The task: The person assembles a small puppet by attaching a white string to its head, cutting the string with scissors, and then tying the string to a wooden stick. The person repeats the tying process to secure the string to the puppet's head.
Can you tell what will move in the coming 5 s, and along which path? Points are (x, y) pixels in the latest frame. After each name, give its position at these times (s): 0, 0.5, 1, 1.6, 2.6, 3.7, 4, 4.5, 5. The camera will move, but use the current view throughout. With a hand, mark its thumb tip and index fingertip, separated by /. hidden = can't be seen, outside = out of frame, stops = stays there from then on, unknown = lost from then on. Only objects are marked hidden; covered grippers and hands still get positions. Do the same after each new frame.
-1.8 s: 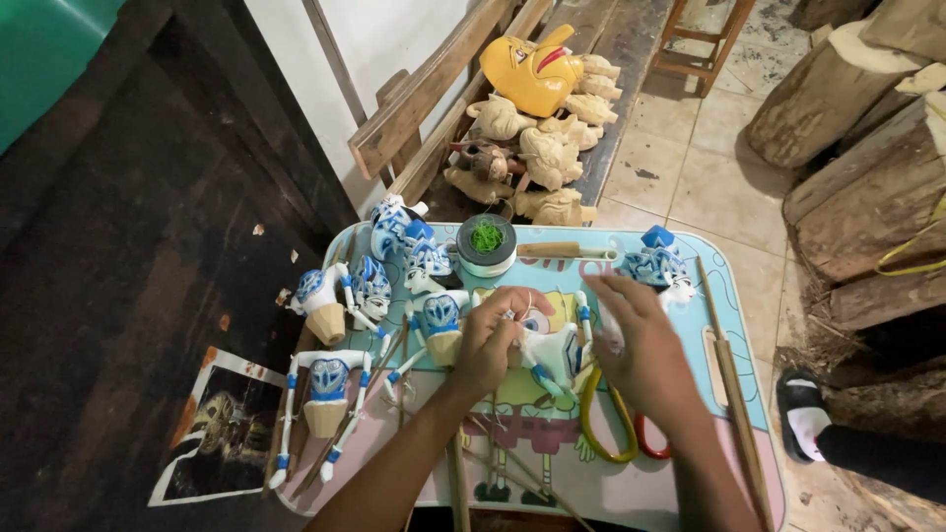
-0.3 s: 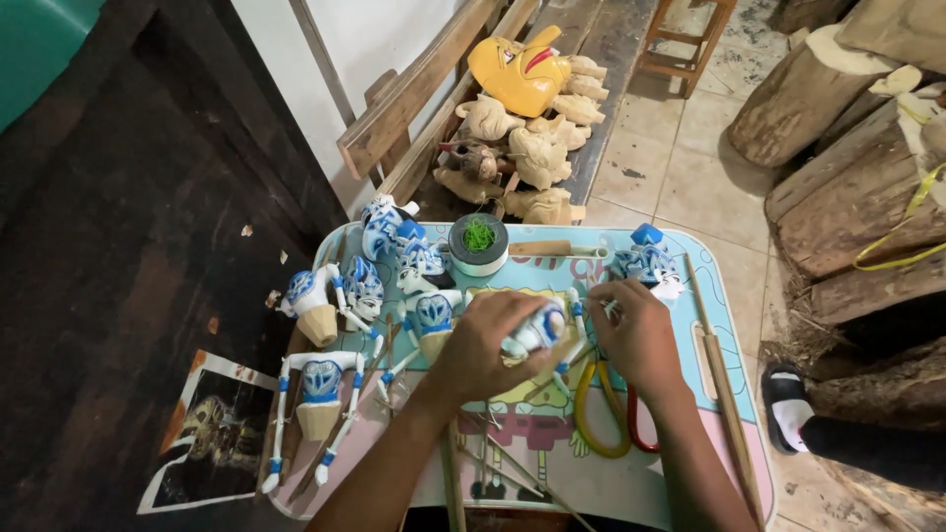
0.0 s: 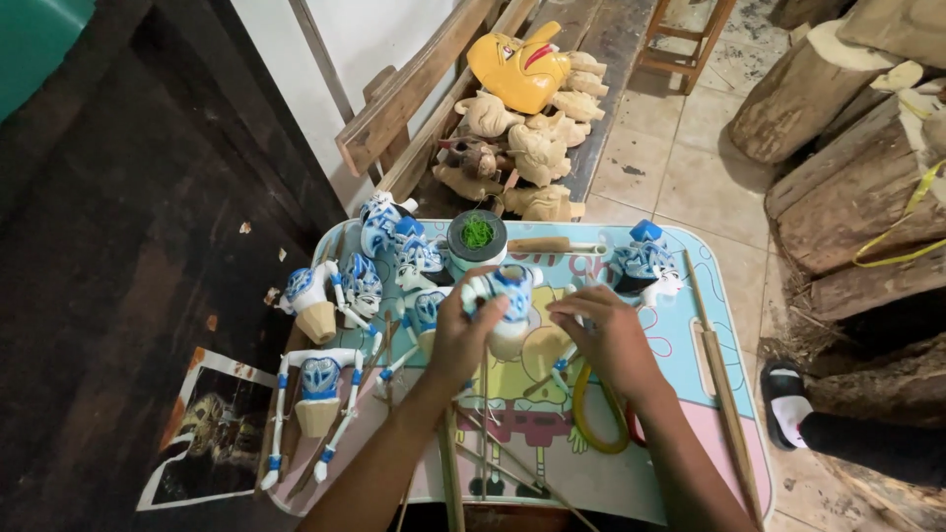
thin white string: (602, 314) (598, 327) (593, 338) (600, 303) (575, 306) (567, 316) (562, 317) (547, 320) (548, 317)
left hand: (507, 315)/(508, 285) (518, 300)/(501, 296) (529, 300)/(509, 290) (521, 299)/(502, 287) (512, 310)/(494, 280) (534, 319)/(509, 281) (541, 319)/(522, 278) (538, 319)/(538, 298) (537, 319)/(539, 300)
right hand: (558, 319)/(548, 309) (597, 343)/(597, 336) (592, 347)/(588, 334) (608, 299)/(603, 296) (582, 299)/(581, 306) (586, 315)/(599, 322) (568, 313)/(577, 319) (553, 326)/(558, 328) (555, 324)/(563, 325)

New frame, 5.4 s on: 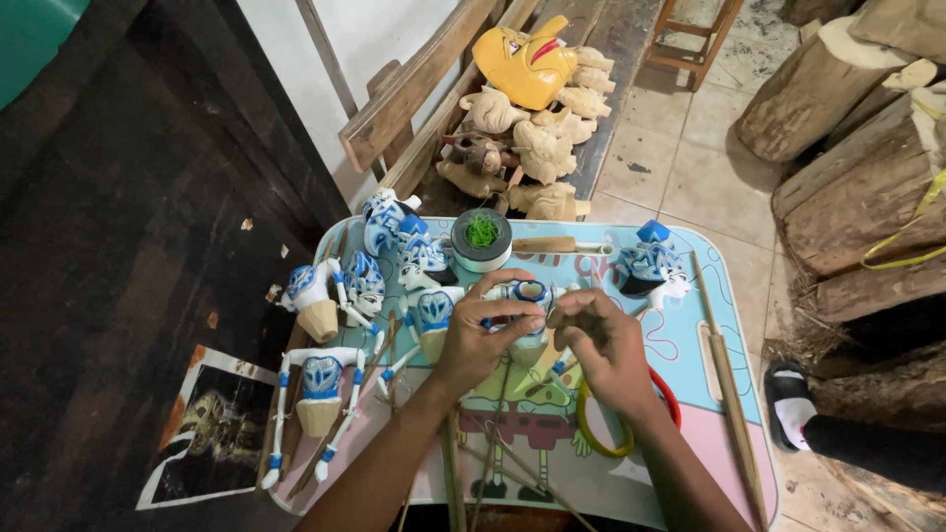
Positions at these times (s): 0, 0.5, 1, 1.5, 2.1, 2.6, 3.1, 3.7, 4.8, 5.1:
left hand: (543, 317)/(545, 304) (543, 316)/(543, 304) (543, 316)/(545, 306) (533, 311)/(534, 300) (520, 312)/(500, 277) (521, 314)/(510, 283) (522, 315)/(510, 284) (524, 319)/(513, 288) (528, 322)/(512, 290) (537, 331)/(520, 297)
right hand: (564, 327)/(555, 313) (539, 324)/(538, 309) (546, 321)/(541, 312) (574, 308)/(570, 307) (569, 313)/(563, 311) (566, 314)/(564, 312) (566, 315)/(562, 318) (564, 315)/(563, 317) (561, 307)/(557, 296) (571, 303)/(563, 293)

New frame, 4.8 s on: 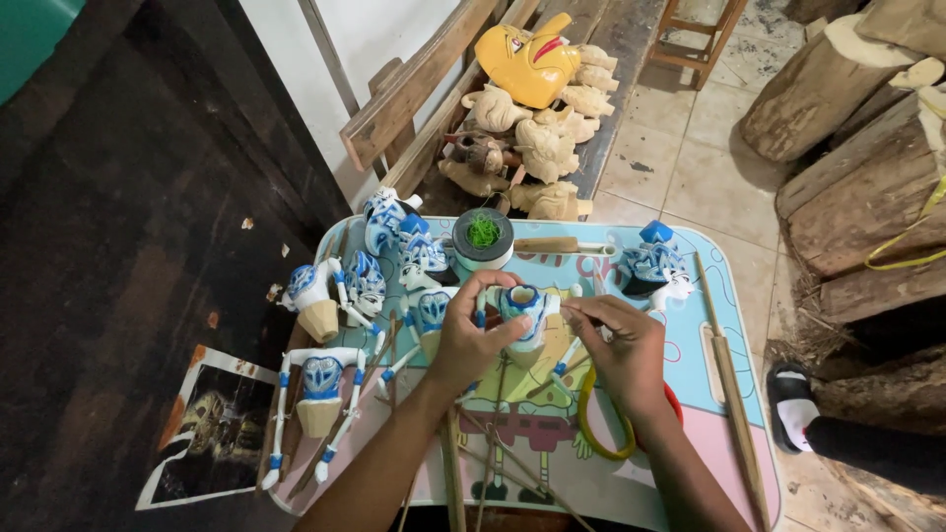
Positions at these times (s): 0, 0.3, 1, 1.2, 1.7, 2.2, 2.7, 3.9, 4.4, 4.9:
blue and white puppet torso with attached arm: (523, 322) (527, 324) (527, 337) (527, 338) (526, 343) (526, 341) (528, 344) (527, 345) (531, 348) (534, 351)
left hand: (530, 323)/(513, 291) (539, 332)/(522, 298) (536, 332)/(528, 307) (533, 330)/(527, 306) (530, 325)/(528, 307) (530, 326)/(524, 308) (523, 318)/(528, 310) (522, 319)/(527, 306) (523, 321)/(531, 311) (525, 320)/(537, 314)

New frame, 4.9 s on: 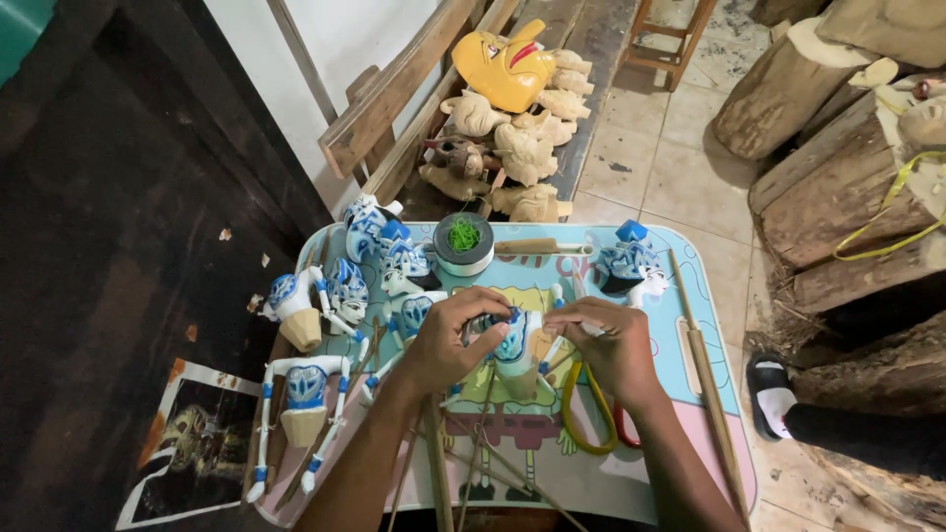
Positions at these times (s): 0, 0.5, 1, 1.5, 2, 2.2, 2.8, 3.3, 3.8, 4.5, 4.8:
thin white string: (544, 322) hidden hidden hidden (500, 311) (499, 306) (500, 306) (502, 302) (507, 315) hidden hidden
left hand: (505, 321)/(516, 315) (508, 324)/(520, 322) (500, 310)/(510, 327) (493, 327)/(507, 341) (495, 304)/(498, 316) (491, 295)/(498, 308) (498, 303)/(502, 301) (498, 299)/(504, 296) (504, 320)/(508, 307) (507, 351)/(477, 364) (517, 341)/(485, 320)
right hand: (551, 321)/(539, 314) (539, 337)/(529, 310) (536, 341)/(524, 317) (532, 344)/(518, 321) (536, 334)/(526, 310) (540, 331)/(536, 310) (536, 331)/(534, 307) (534, 331)/(533, 307) (534, 334)/(537, 317) (541, 322)/(546, 304) (536, 325)/(538, 306)

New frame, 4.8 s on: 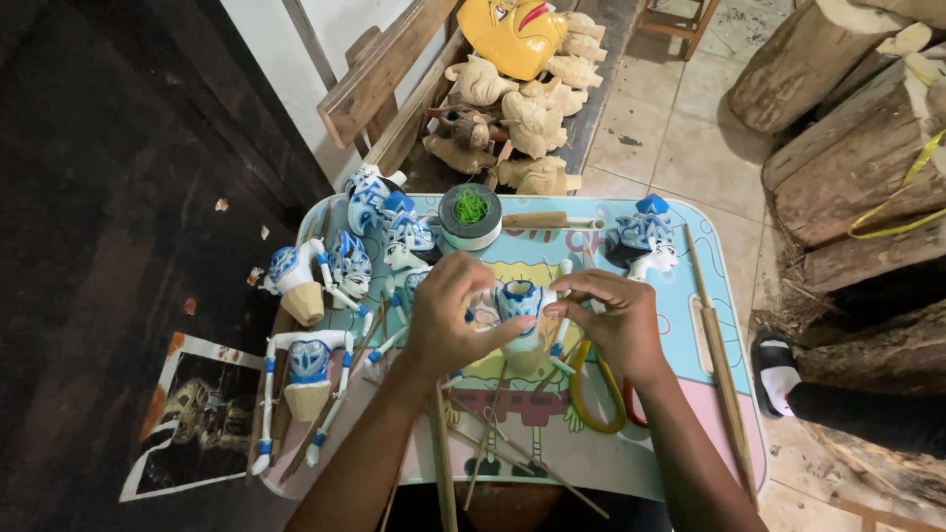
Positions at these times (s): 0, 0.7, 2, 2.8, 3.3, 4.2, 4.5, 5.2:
blue and white puppet torso with attached arm: (520, 319) (521, 328) (524, 341) (528, 347) (528, 347) (528, 350) stops
thin white string: hidden (574, 284) (553, 297) (550, 296) (558, 290) (553, 295) (546, 297) (532, 308)
left hand: (526, 319)/(493, 297) (534, 327)/(512, 279) (538, 345)/(522, 288) (541, 351)/(530, 293) (540, 351)/(529, 293) (542, 355)/(530, 293) (541, 357)/(530, 296) (526, 308)/(528, 311)
right hand: (546, 302)/(549, 283) (587, 285)/(576, 281) (554, 292)/(554, 275) (548, 286)/(545, 288) (558, 282)/(555, 289) (554, 285)/(549, 284) (545, 288)/(541, 286) (537, 298)/(530, 307)

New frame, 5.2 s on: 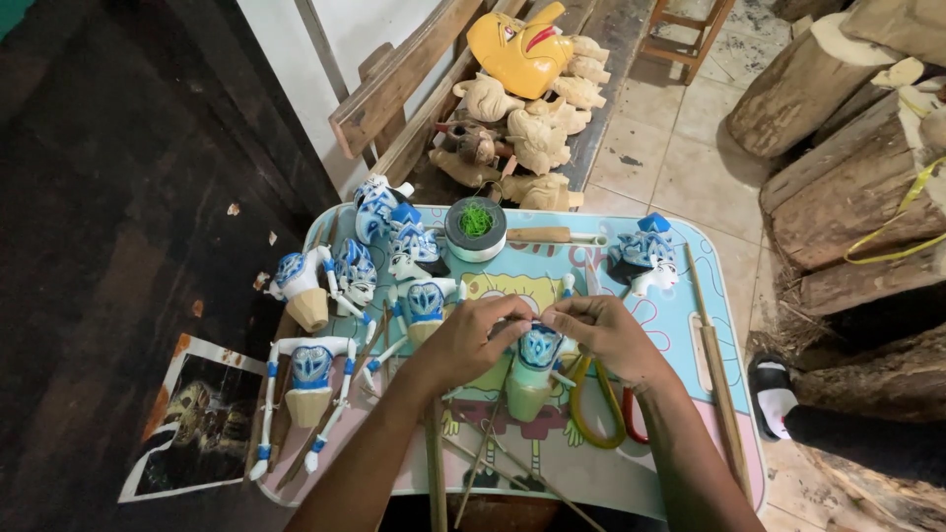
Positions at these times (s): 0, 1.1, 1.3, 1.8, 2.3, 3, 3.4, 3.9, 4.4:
thin white string: (537, 319) (544, 303) (543, 304) (555, 299) (594, 283) (541, 289) (523, 300) (527, 297) (526, 306)
left hand: (531, 319)/(533, 323) (499, 290)/(508, 299) (497, 289)/(501, 298) (493, 286)/(498, 296) (493, 288)/(497, 297) (518, 290)/(526, 293) (524, 297)/(528, 297) (528, 307)/(526, 291) (525, 305)/(523, 299)
right hand: (541, 309)/(534, 318) (576, 295)/(571, 321) (574, 308)/(567, 326) (609, 295)/(596, 314) (706, 259)/(681, 280) (538, 300)/(544, 281) (534, 299)/(529, 292) (532, 297)/(532, 299) (525, 306)/(524, 305)

